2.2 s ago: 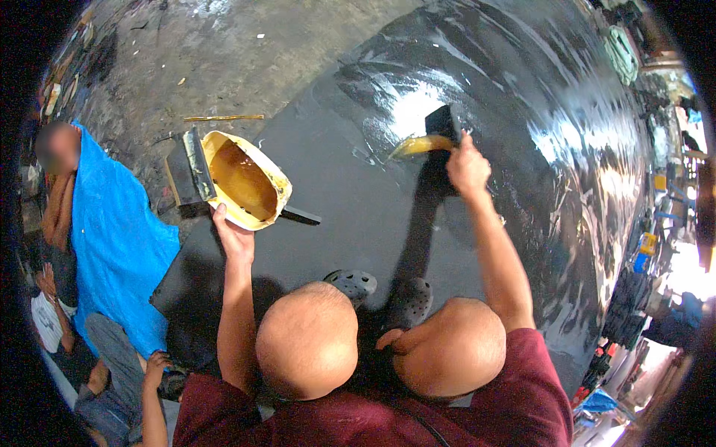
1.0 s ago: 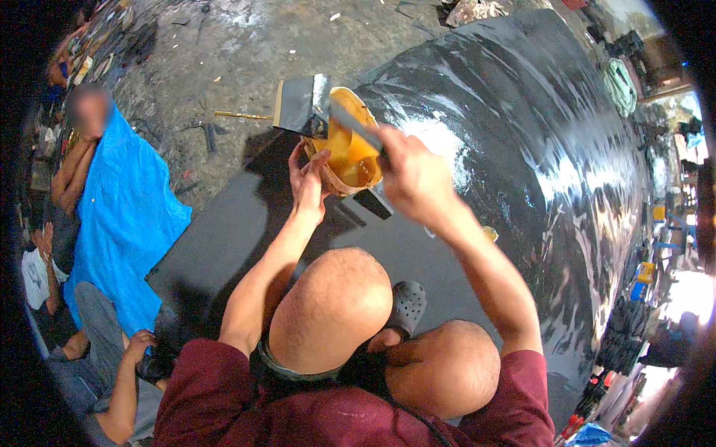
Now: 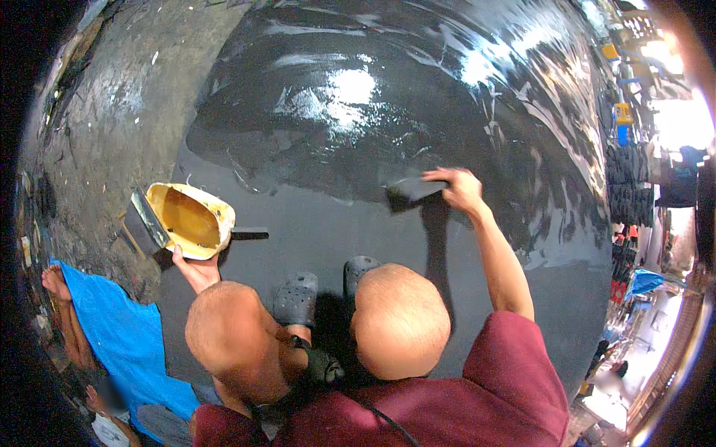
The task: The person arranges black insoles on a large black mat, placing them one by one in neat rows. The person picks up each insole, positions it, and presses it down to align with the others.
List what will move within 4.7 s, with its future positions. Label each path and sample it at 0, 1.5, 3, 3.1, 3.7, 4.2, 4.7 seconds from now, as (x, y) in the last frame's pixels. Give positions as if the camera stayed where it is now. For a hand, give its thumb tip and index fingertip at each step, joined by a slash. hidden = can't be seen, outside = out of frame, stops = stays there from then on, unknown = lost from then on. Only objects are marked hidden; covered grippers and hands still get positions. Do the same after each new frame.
yellow glue container: (190, 220) (231, 155) (123, 173) (117, 171) (120, 186) (120, 186) hidden
flat black glue spreader: (414, 192) (229, 169) (122, 162) (122, 162) (122, 162) (122, 162) hidden
left hand: (175, 246)/(181, 229) (202, 191)/(201, 184) (109, 199)/(126, 183) (106, 198)/(120, 183) (110, 244)/(121, 246) (190, 428)/(185, 419) unknown
right hand: (446, 189)/(429, 178) (269, 200)/(237, 175) (172, 159)/(158, 155) (218, 138)/(203, 131) (411, 165)/(407, 151) (414, 301)/(415, 281) outside

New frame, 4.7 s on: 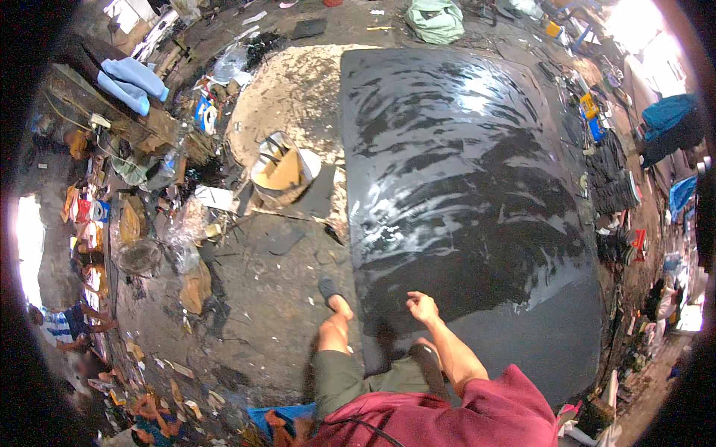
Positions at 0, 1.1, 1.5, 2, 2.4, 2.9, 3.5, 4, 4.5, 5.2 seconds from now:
left hand: (315, 407)/(309, 404) (215, 137)/(219, 141) (239, 52)/(240, 54) outside outside outside outside/(371, 3) outside outside outside
right hand: (411, 302)/(411, 293) (354, 68)/(357, 69) (343, 49)/(348, 52) (360, 34)/(363, 38) outside outside outside/(389, 1) outside/(383, 3) outside outside/(367, 3)

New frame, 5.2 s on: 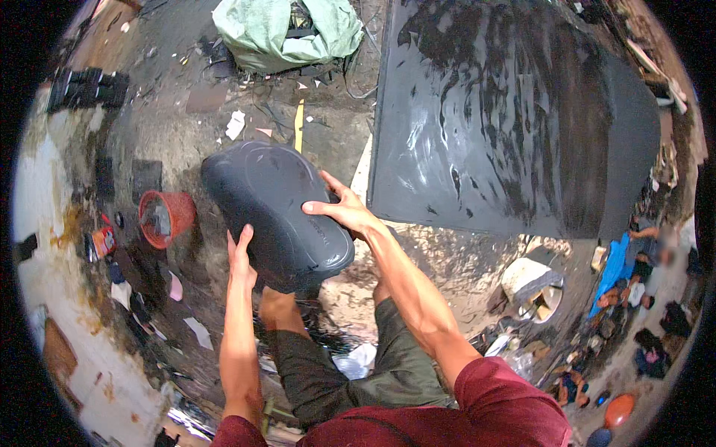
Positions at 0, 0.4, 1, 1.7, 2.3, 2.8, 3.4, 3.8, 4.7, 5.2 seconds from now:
large stack of black insoles: (277, 212) (319, 236) (307, 192) (320, 193) stops
black insole piece: hidden hidden hidden (315, 182) (406, 191) stops
black insole piece: hidden hidden hidden hidden hidden hidden hidden hidden (313, 191) (367, 223)
left hand: (248, 227)/(234, 222) (298, 252)/(276, 254) (302, 205)/(293, 213) (296, 194)/(286, 190) (379, 198)/(372, 195) (375, 198)/(371, 194) (375, 196)/(371, 191) (376, 195)/(383, 177) (272, 197)/(253, 194) (337, 206)/(326, 198)
right hand: (305, 208)/(321, 175) (345, 222)/(350, 196) (306, 175)/(302, 160) (385, 178)/(383, 169) (425, 193)/(428, 185) (424, 193)/(427, 187) (424, 191)/(426, 184) (423, 192)/(439, 176) (427, 187)/(429, 175) (408, 199)/(409, 186)

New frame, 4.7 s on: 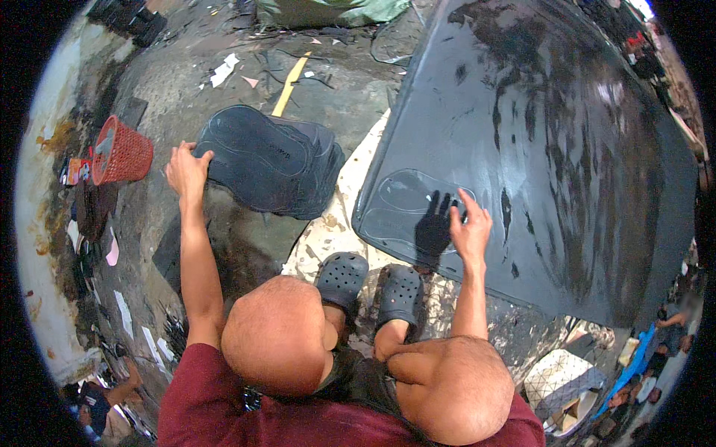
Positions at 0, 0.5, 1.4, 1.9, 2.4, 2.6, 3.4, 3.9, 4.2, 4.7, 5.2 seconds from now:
black insole piece: (255, 145) (270, 156) (438, 147) (438, 147) (437, 146) (444, 149) (437, 151) stops
black insole piece: hidden hidden hidden hidden hidden hidden (263, 161) (324, 177) (452, 98) (468, 91) (452, 98)
left hand: (212, 154)/(191, 142) (277, 174)/(262, 151) (389, 142)/(385, 134) (391, 144)/(387, 136) (393, 148)/(410, 127) (404, 157)/(429, 134) (222, 145)/(203, 126) (321, 188)/(312, 158) (403, 80)/(392, 59) (423, 79)/(419, 67) (414, 91)/(407, 84)
right hand: (456, 211)/(463, 191) (421, 220)/(428, 202) (469, 158)/(479, 148) (471, 161)/(479, 151) (469, 160)/(488, 147) (465, 172)/(481, 151) (478, 180)/(486, 169) (411, 203)/(409, 189) (502, 132)/(510, 118) (500, 112)/(518, 100) (486, 114)/(498, 105)

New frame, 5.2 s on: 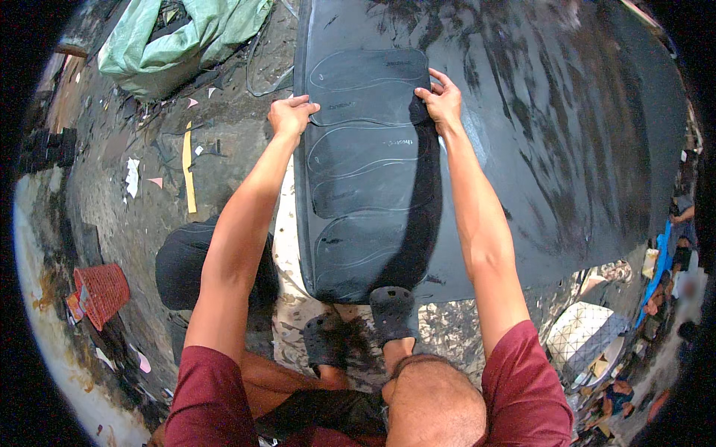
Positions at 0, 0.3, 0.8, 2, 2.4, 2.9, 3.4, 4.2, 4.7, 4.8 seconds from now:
black insole piece: (369, 87) (370, 86) (370, 87) (397, 33) stops
small stack of black insoles: hidden hidden hidden hidden hidden (161, 277) (200, 130) (329, 92) (319, 50) (319, 50)
black insole piece: hidden hidden hidden hidden hidden hidden hidden (330, 96) (353, 75) (351, 50)
left hand: (318, 105)/(308, 97) (319, 108)/(306, 98) (318, 108)/(306, 100) (171, 276)/(154, 255) (181, 278)/(167, 264) (151, 322)/(129, 298) (181, 191)/(174, 187) (295, 137)/(269, 133) (333, 111)/(323, 95) (309, 71)/(301, 55)
right hand: (416, 91)/(428, 71) (414, 88)/(425, 69) (415, 89)/(427, 71) (410, 129)/(412, 107) (385, 90)/(379, 68) (242, 210)/(238, 202) (308, 83)/(287, 102) (375, 125)/(398, 98) (402, 103)/(416, 91) (416, 78)/(412, 79)

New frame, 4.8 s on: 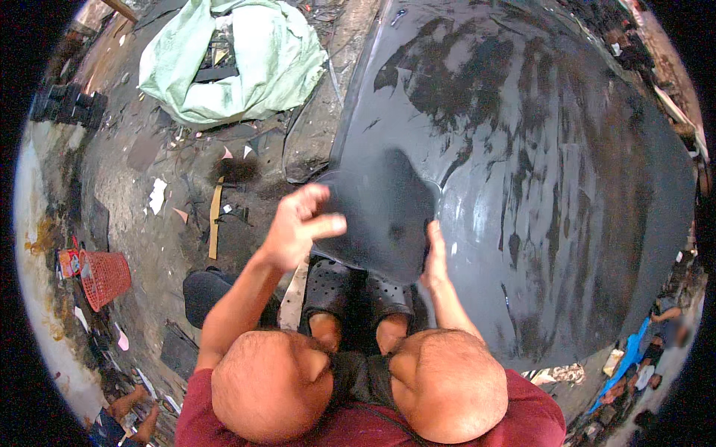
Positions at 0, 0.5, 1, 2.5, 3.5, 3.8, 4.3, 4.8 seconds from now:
black insole piece: (378, 215) (408, 135) (403, 141) stops
black insole piece: hidden hidden hidden (348, 219) (342, 215) (418, 206) (420, 68) (409, 85)
left hand: (340, 224)/(336, 197) (356, 135)/(351, 124) (350, 140)/(345, 133) (293, 237)/(284, 227) (293, 213)/(294, 206) (310, 216)/(286, 188) (369, 72)/(363, 60) (362, 88)/(355, 85)
right hand: (428, 221)/(425, 209) (436, 151)/(455, 138) (428, 154)/(445, 140) (402, 224)/(402, 208) (356, 234)/(355, 225) (492, 202)/(491, 189) (452, 92)/(468, 80) (441, 102)/(454, 91)

